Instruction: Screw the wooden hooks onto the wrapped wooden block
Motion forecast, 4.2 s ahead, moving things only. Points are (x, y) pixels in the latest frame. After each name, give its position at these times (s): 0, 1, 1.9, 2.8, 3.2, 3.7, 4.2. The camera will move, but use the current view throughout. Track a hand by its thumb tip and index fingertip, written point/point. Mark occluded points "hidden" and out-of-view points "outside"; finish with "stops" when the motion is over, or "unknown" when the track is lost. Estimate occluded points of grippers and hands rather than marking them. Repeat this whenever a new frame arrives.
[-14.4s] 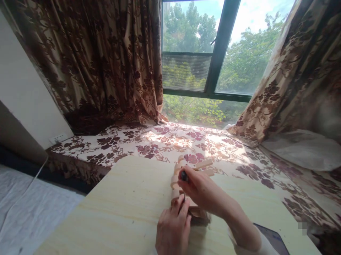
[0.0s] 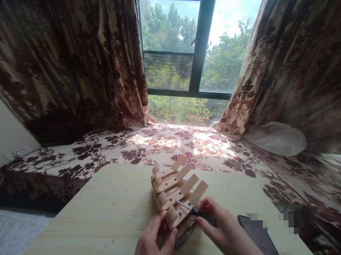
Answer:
black-handled screwdriver: (197, 213) (193, 200) (178, 201) (169, 201) (170, 200) (170, 200) (168, 198)
wrapped wooden block with wooden hooks: (174, 200) (173, 203) (171, 205) stops
left hand: (173, 229)/(169, 214) (156, 242)/(157, 226) (171, 240)/(167, 212) (167, 239)/(167, 213) stops
right hand: (201, 220)/(199, 216) (197, 206)/(191, 204) (180, 205)/(177, 209) (172, 204)/(169, 208) (174, 201)/(171, 207) (174, 204)/(170, 209) (172, 201)/(164, 208)

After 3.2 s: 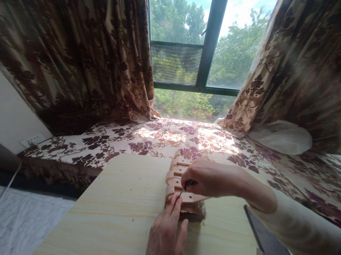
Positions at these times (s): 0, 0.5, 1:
right hand: (191, 187)/(188, 192) (192, 189)/(186, 193) (189, 187)/(181, 193)

